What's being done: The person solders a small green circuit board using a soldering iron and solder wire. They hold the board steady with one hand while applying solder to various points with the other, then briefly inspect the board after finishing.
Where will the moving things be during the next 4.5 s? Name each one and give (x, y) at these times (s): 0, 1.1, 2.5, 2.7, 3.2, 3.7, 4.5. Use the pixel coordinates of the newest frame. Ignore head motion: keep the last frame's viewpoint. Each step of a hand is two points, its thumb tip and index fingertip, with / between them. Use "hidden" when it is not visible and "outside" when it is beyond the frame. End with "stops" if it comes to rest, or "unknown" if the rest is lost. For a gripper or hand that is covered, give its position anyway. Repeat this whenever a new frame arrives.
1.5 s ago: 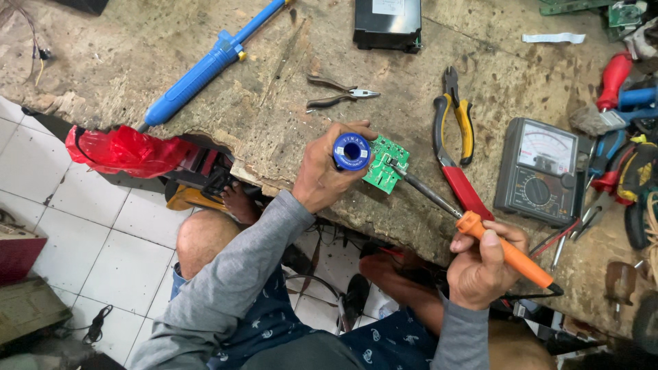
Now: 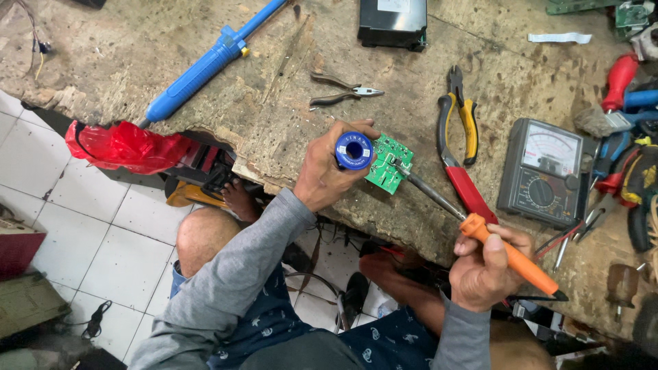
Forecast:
orange-handled soldering iron: (476, 228) (465, 231) (485, 245) (485, 248) (471, 239) (468, 236) (465, 232)
blue solder wire spool: (354, 151) (354, 152) (263, 96) stops
small needle-nose pliers: (352, 91) (352, 91) (373, 106) (376, 135) (379, 146) (380, 151) (381, 153)
left hand: (375, 159)/(370, 139) (376, 158)/(371, 138) (363, 109)/(360, 111) (382, 146)/(379, 132) (373, 148)/(385, 142) (370, 152)/(385, 145) (373, 150)/(383, 147)
right hand: (493, 240)/(493, 233) (478, 243)/(484, 238) (502, 265)/(505, 254) (503, 268)/(507, 257) (487, 256)/(489, 245) (484, 252)/(486, 241) (482, 246)/(484, 237)

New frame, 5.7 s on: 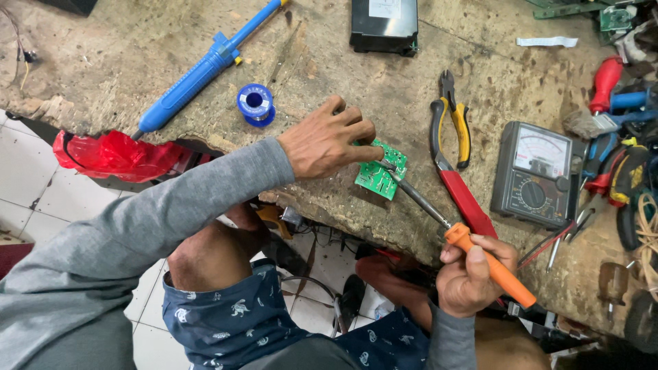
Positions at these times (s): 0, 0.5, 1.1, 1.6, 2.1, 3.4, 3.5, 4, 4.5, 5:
orange-handled soldering iron: (460, 236) (469, 240) (462, 238) (460, 237) (478, 244) (467, 239) (467, 239) (467, 238) (491, 254) (476, 246)
right hand: (475, 251)/(478, 242) (487, 256)/(488, 246) (478, 252)/(480, 242) (476, 251)/(479, 243) (497, 257)/(498, 251) (483, 253)/(487, 246) (483, 253)/(486, 246) (486, 252)/(487, 245) (514, 267)/(512, 263) (495, 262)/(496, 255)

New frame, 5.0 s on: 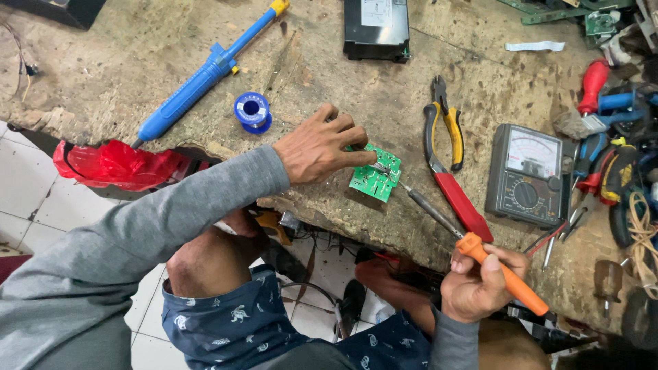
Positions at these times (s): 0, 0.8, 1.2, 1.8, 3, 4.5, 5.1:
orange-handled soldering iron: (471, 246) (461, 242) (464, 239) (455, 247) (421, 262) (436, 175) (438, 173)
right hand: (489, 261)/(490, 254) (479, 256)/(481, 248) (480, 253)/(484, 247) (467, 264)/(475, 256) (419, 282)/(425, 273) (384, 195)/(421, 174) (384, 194)/(422, 173)

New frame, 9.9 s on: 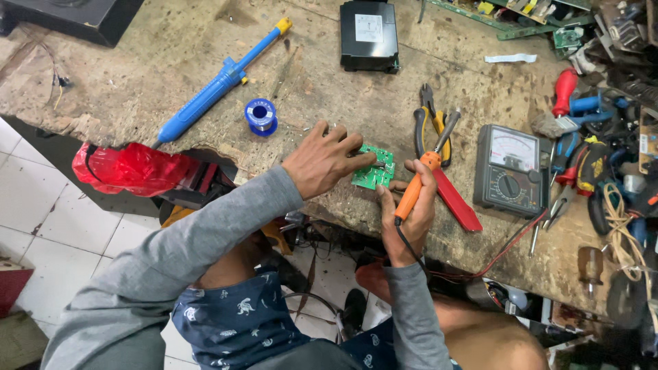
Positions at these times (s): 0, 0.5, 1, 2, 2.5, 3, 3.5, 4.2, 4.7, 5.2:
small green circuit board: (373, 168) (368, 164) (373, 163) (375, 154) (374, 159) (374, 162) (373, 163) (370, 160) (364, 150) (361, 144)
orange-handled soldering iron: (430, 161) (433, 154) (436, 149) (440, 150) (441, 152) (443, 152) (441, 152) stops
small needle-nose pliers: (368, 161) (343, 117) (327, 126) stops
left hand: (356, 162)/(376, 157) (341, 123)/(351, 116) (362, 145)/(368, 141) (360, 156)/(355, 139) (364, 161)/(359, 143) (367, 163)/(364, 151) (367, 162)/(362, 151) (362, 159)/(358, 152) (357, 154)/(352, 147) (350, 150)/(347, 144)
right hand: (383, 184)/(418, 162) (385, 179)/(420, 154) (389, 176)/(424, 150) (383, 178)/(425, 153) (391, 179)/(429, 157) (393, 179)/(431, 156) (392, 179)/(429, 156) stops

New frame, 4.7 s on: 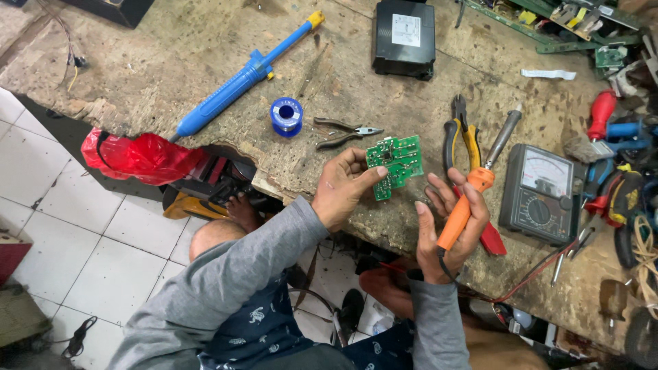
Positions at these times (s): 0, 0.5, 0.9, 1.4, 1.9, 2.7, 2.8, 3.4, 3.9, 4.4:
small green circuit board: (395, 165) (392, 159) (386, 152) (387, 155) (394, 161) (397, 164) (397, 163) (399, 165) (399, 168) (399, 173)
orange-handled soldering iron: (480, 180) (479, 182) (477, 182) (466, 176) (458, 174) (466, 176) (467, 175) (469, 176) stops
left hand: (389, 170)/(382, 161) (382, 165)/(378, 158) (378, 160)/(375, 154) (385, 167)/(376, 150) (389, 175)/(381, 156) (379, 174)/(383, 165) (379, 173)/(384, 165) (380, 170)/(385, 166) (384, 173)/(384, 166) (386, 176)/(389, 162)
right hand: (421, 202)/(469, 186) (421, 203)/(467, 187) (420, 204)/(465, 188) (411, 201)/(453, 181) (410, 198)/(446, 178) (418, 199)/(456, 179) (419, 199)/(456, 179) (420, 198)/(459, 180) stops

